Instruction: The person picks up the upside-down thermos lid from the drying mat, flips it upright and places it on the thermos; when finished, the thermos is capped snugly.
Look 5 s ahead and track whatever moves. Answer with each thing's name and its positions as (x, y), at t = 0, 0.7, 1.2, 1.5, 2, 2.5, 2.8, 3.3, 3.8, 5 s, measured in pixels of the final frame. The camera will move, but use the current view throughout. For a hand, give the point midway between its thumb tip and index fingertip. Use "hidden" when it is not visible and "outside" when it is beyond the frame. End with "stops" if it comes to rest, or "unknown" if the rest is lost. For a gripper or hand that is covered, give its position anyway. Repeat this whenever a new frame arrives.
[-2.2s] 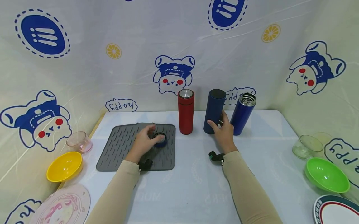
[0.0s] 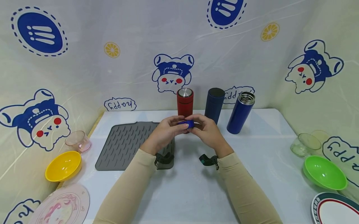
blue thermos lid with black top: (187, 124) (189, 119) (207, 112) (224, 106) (243, 101) (249, 92) (249, 94) (249, 95) (249, 95) (252, 96)
left hand: (184, 121) (189, 117) (208, 110) (225, 104) (245, 97) (252, 88) (252, 89) (252, 92) (250, 91) (253, 90)
right hand: (187, 124) (206, 114) (255, 105) (253, 109) (242, 112) stops

